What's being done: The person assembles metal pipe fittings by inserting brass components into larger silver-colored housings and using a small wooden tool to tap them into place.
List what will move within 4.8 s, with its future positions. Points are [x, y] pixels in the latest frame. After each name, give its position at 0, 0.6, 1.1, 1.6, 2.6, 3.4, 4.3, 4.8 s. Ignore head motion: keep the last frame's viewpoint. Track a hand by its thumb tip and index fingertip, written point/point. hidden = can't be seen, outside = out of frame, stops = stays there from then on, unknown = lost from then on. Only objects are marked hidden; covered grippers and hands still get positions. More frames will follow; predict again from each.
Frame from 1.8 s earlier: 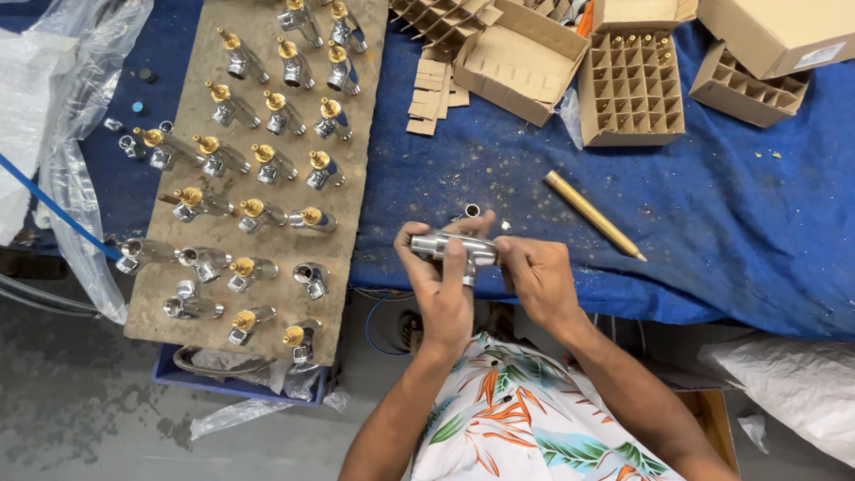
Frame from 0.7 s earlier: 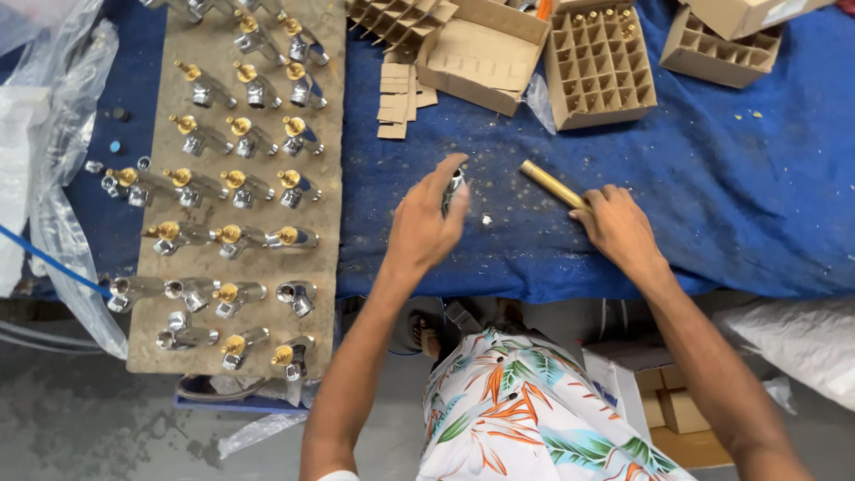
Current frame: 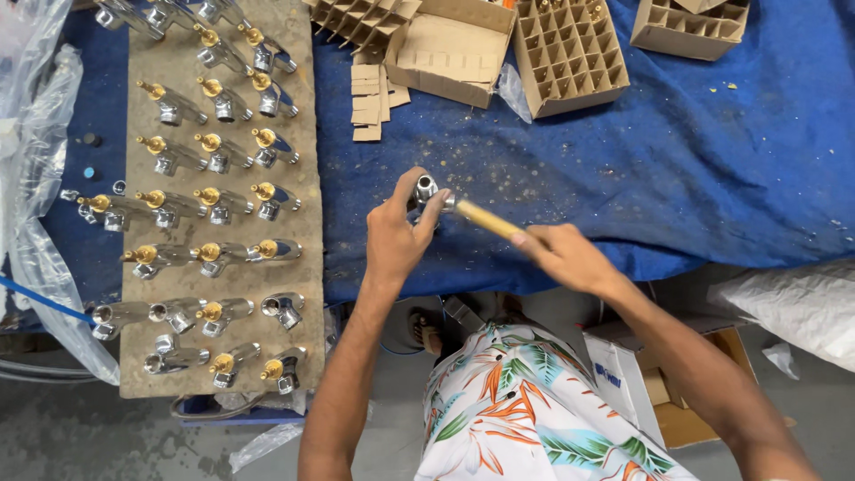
brass rod tool: [505, 230] [538, 218] [555, 213] [565, 212] [609, 159] [615, 152] [613, 164] [613, 164]
chrome valve housing with brass spindle: [429, 194] hidden hidden hidden [458, 156] [60, 315] [171, 258] [171, 258]
left hand: [444, 192]/[424, 169] [541, 143]/[524, 123] [543, 135]/[545, 136] [550, 137]/[554, 138] [478, 150]/[469, 130] [173, 261]/[152, 243] [205, 307]/[178, 296] unknown
right hand: [517, 236]/[534, 255] [530, 215]/[555, 233] [549, 217]/[574, 249] [553, 217]/[589, 245] [604, 178]/[624, 172] [642, 179]/[653, 178] [717, 160]/[726, 156] [622, 5]/outside

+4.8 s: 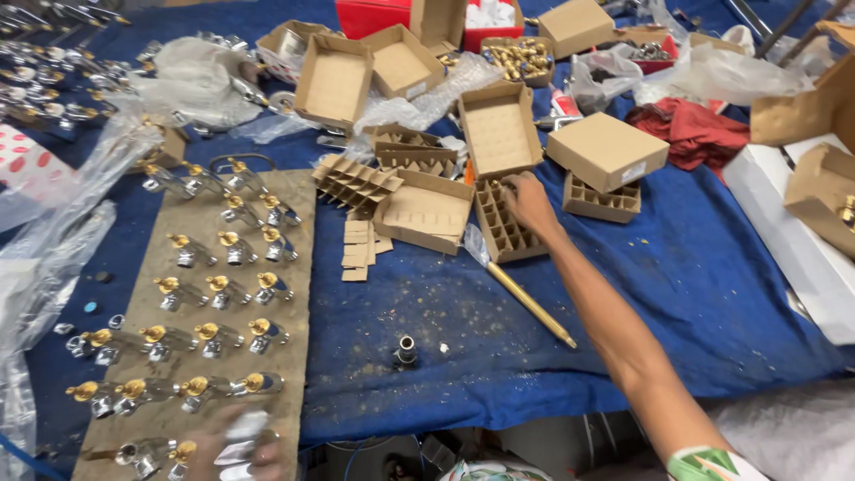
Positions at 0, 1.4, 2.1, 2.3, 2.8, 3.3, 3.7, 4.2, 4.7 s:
brass rod tool: [532, 305] [532, 305] [532, 305] [532, 305] [532, 305] [532, 305] [513, 295] [514, 295] [454, 373]
chrome valve housing: hidden [341, 373] [335, 367] [339, 369] [342, 370] [355, 366] [340, 320] [382, 319] [380, 317]
brass valve cartridge: hidden [396, 374] [396, 369] [393, 374] [403, 376] [409, 377] [376, 333] hidden hidden
right hand: [506, 192]/[507, 184] [404, 377]/[396, 358] [387, 388]/[391, 360] [396, 383]/[394, 371] [397, 381]/[405, 371] [408, 351]/[414, 398] [508, 313]/[520, 307] [518, 307]/[529, 319] [463, 379]/[476, 401]

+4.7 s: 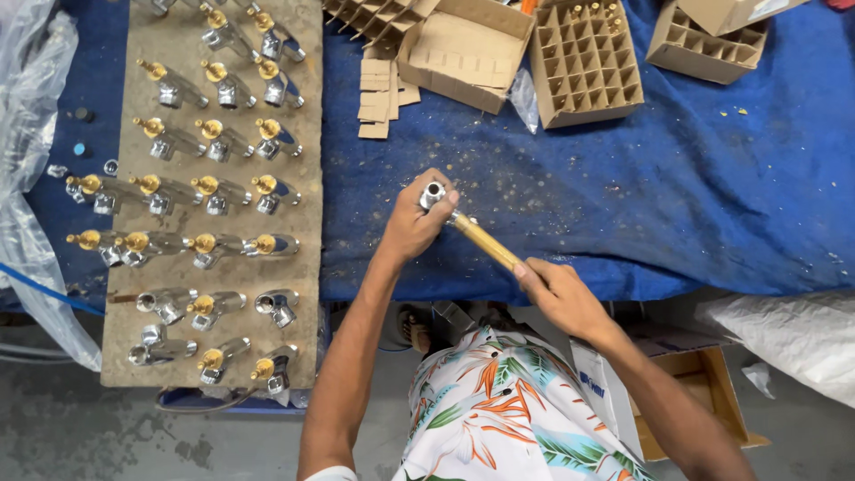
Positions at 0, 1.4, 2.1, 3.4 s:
brass rod tool: [497, 251] [520, 241] [531, 244] [576, 185]
chrome valve housing: [436, 198] hidden hidden [44, 322]
left hand: [456, 196]/[449, 202] [542, 157]/[542, 148] [537, 153]/[542, 152] [121, 281]/[115, 271]
right hand: [518, 266]/[527, 287] [545, 238]/[573, 264] [545, 240]/[586, 270] [593, 181]/[608, 178]

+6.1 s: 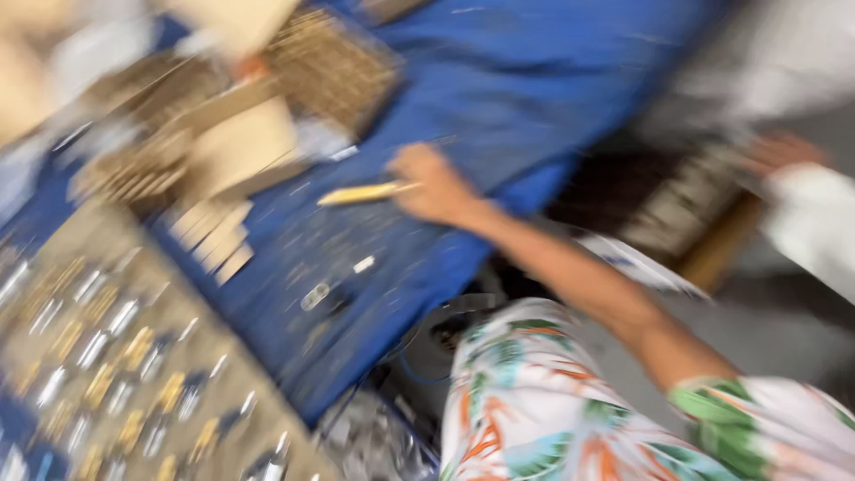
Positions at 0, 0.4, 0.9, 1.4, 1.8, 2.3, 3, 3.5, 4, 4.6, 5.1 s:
brass rod tool: [374, 192] [427, 143] [427, 143] [427, 143] [427, 143] [427, 143] [427, 143] [421, 145] [418, 140] [442, 170] [432, 205]
chrome valve housing: hidden [249, 446] [402, 340] [384, 329] [364, 339] [372, 353] [401, 338] [314, 278] [341, 253] [323, 247] [335, 250]
brass valve cartridge: hidden hidden hidden outside [389, 257] [363, 346] [411, 318] [318, 272] hidden hidden hidden
left hand: [181, 419]/[156, 413] [234, 464]/[222, 446] [379, 369]/[375, 332] [339, 364]/[362, 340] [313, 358]/[335, 332] [390, 372]/[349, 347] [410, 375]/[378, 343] [312, 290]/[306, 275] [334, 229]/[329, 238] [329, 255]/[301, 246] [335, 259]/[318, 244]
right hand: [395, 186]/[392, 171] [409, 97]/[408, 81] outside outside [399, 262]/[378, 242] [381, 337]/[348, 333] [412, 333]/[425, 308] [414, 176]/[424, 174] [423, 165]/[419, 141] [435, 198]/[466, 206] [410, 233]/[444, 228]

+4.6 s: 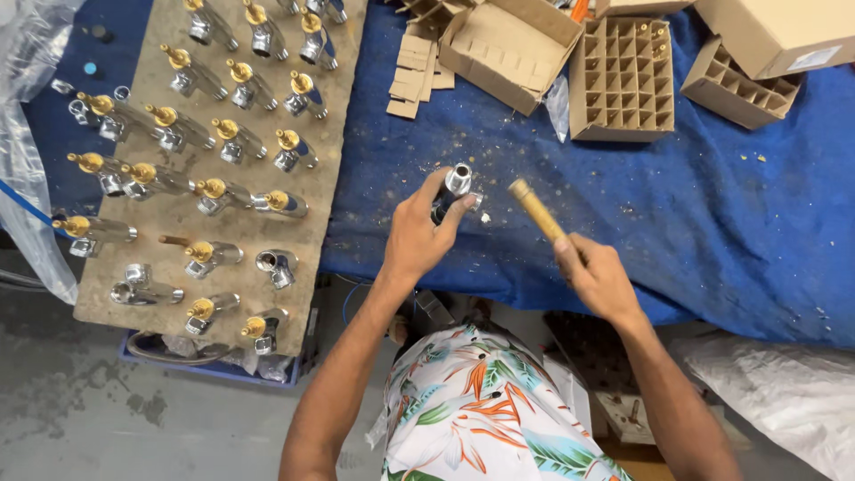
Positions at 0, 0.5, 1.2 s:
brass rod tool: [548, 226] [521, 241] [571, 236]
left hand: [471, 203]/[454, 175] [477, 211]/[465, 187] [561, 174]/[557, 163]
right hand: [559, 242]/[565, 269] [526, 247]/[540, 267] [550, 245]/[571, 281]

